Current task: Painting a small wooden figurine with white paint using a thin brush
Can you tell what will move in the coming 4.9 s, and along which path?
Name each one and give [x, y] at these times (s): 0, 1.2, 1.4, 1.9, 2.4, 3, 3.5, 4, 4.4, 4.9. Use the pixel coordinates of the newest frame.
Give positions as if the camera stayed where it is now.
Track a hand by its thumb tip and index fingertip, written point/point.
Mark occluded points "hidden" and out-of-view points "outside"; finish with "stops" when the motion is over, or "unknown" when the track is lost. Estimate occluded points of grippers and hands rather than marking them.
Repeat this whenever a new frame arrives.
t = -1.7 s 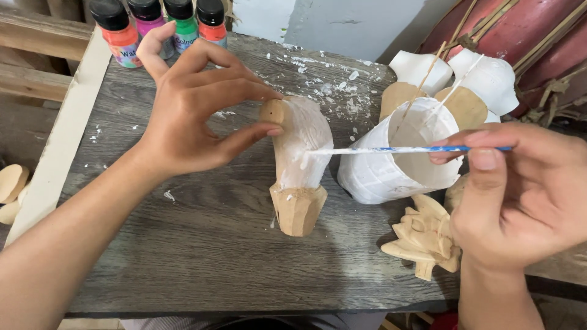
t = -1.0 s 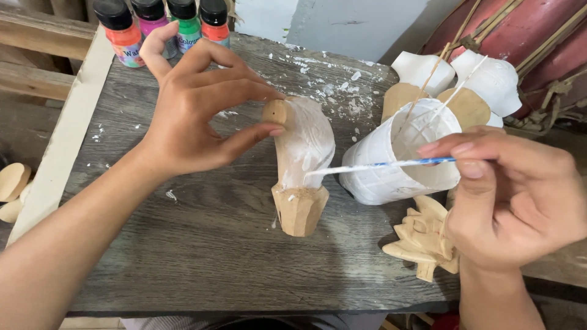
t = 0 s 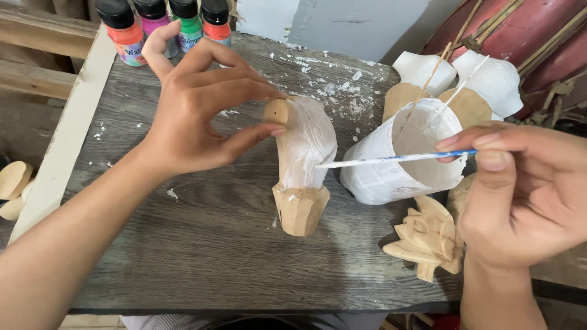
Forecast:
thin blue paintbrush coated in white: [405, 158] [389, 171] [393, 166] [393, 161] [393, 143] [385, 170] [380, 193] [382, 174] [383, 181] [381, 159]
right hand: [498, 142]/[493, 147] [464, 155]/[457, 164] [483, 155]/[480, 164] [475, 147]/[468, 151] [480, 145]/[472, 147] [468, 180]/[457, 172] [452, 199]/[447, 183] [457, 177]/[451, 173] [460, 187]/[453, 182] [464, 164]/[462, 162]

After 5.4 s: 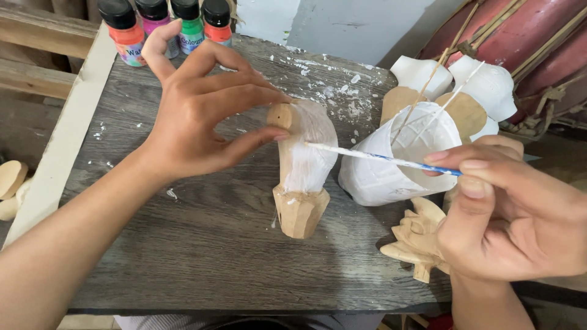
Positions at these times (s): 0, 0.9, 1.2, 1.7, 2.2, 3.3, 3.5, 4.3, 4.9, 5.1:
carved wooden torso figurine, partly white: [305, 166] [307, 167] [306, 166] [291, 135] [282, 132] [286, 137] [286, 139] [284, 136] [291, 133] [289, 138]
thin blue paintbrush coated in white: [391, 159] [455, 119] [483, 104] [489, 120] [493, 135] [412, 151] [410, 150] [404, 153] [469, 132] [490, 122]
left hand: [291, 128]/[283, 101] [281, 125]/[286, 100] [271, 124]/[289, 98] [252, 89]/[264, 61] [237, 89]/[254, 61] [241, 102]/[254, 71] [240, 105]/[254, 72] [244, 89]/[254, 64] [243, 94]/[256, 68] [245, 97]/[259, 71]
right hand: [478, 171]/[472, 168] [580, 171]/[561, 157] outside/[557, 144] unknown

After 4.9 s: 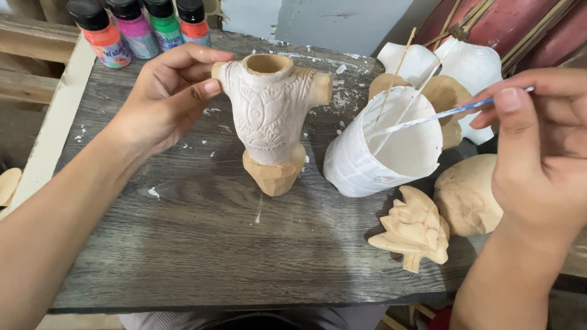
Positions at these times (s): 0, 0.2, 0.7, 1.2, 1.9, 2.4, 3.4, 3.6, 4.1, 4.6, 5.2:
carved wooden torso figurine, partly white: [271, 125] [269, 130] [267, 140] [268, 141] [267, 145] [272, 151] stops
thin blue paintbrush coated in white: [449, 113] [471, 102] [469, 98] [473, 97] [464, 98] [391, 131] [377, 159] [379, 169] [365, 171] [371, 169] [365, 173]
left hand: [218, 87]/[230, 60] [220, 90]/[234, 63] [222, 94]/[237, 72] [222, 97]/[236, 76] [224, 98]/[241, 82] [232, 104]/[249, 89] stops
right hand: [516, 79]/[497, 96] [548, 72]/[518, 89] [577, 68]/[548, 71] [579, 70]/[546, 75] [570, 57]/[540, 67] [474, 103]/[471, 112] [446, 142]/[437, 153] [450, 155]/[438, 162] [432, 157]/[425, 164] [453, 164]/[446, 167] [434, 167]/[429, 170]

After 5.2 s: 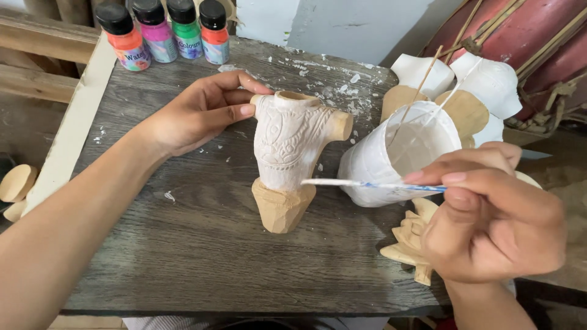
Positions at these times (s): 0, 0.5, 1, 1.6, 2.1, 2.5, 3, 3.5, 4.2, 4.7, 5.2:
thin blue paintbrush coated in white: [387, 186] [396, 184] [385, 184] [406, 180] [398, 185] [397, 188] [404, 183] [411, 173] [402, 172] [395, 181] [385, 178]
right hand: [461, 184]/[453, 185] [475, 180]/[466, 182] [456, 177]/[454, 183] [478, 184]/[475, 185] [453, 179]/[447, 181] [457, 185]/[447, 187] [464, 187]/[458, 185] [483, 180]/[471, 188] [476, 169]/[465, 171] [474, 170]/[452, 175] [447, 156]/[431, 167]

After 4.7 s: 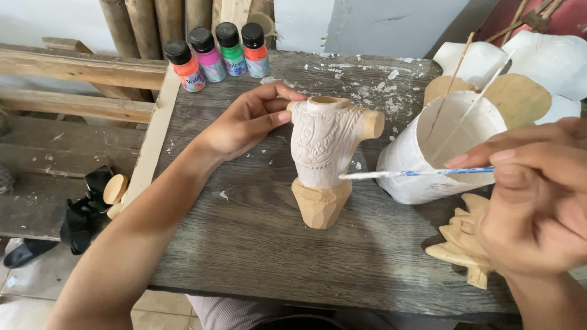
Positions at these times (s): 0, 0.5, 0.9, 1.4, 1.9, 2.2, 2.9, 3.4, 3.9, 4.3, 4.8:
carved wooden torso figurine, partly white: [324, 159] [323, 159] [323, 160] [323, 158] [323, 162] [319, 159] [317, 162] [311, 157] [319, 160] [326, 161] [329, 163]
thin blue paintbrush coated in white: [427, 172] [418, 170] [421, 166] [439, 156] [430, 166] [426, 171] [456, 150] [452, 156] [467, 149] [481, 141] [453, 173]
right hand: [512, 157]/[492, 164] [483, 144]/[468, 157] [487, 140]/[464, 164] [536, 158]/[522, 156] [505, 155]/[492, 171] [505, 158]/[490, 182] [537, 168]/[526, 163] [498, 165]/[498, 174] [562, 161]/[512, 156] outside/[579, 147] [520, 210]/[522, 199]

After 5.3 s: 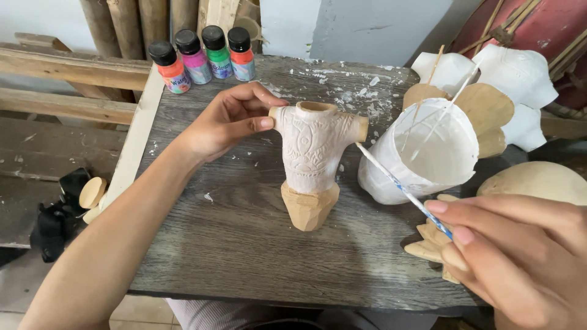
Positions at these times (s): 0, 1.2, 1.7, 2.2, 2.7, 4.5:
thin blue paintbrush coated in white: [415, 201] [436, 174] [427, 199] [461, 168] [466, 174] [499, 126]
left hand: [271, 124]/[280, 108] [271, 127]/[278, 110] [271, 134]/[278, 111] [270, 135]/[277, 112] [268, 143]/[275, 118] [272, 140]/[275, 112]
right hand: [444, 243]/[459, 238] [505, 201]/[480, 187] [494, 226]/[489, 219] [571, 208]/[552, 194] outside/[560, 198] [552, 132]/[549, 128]

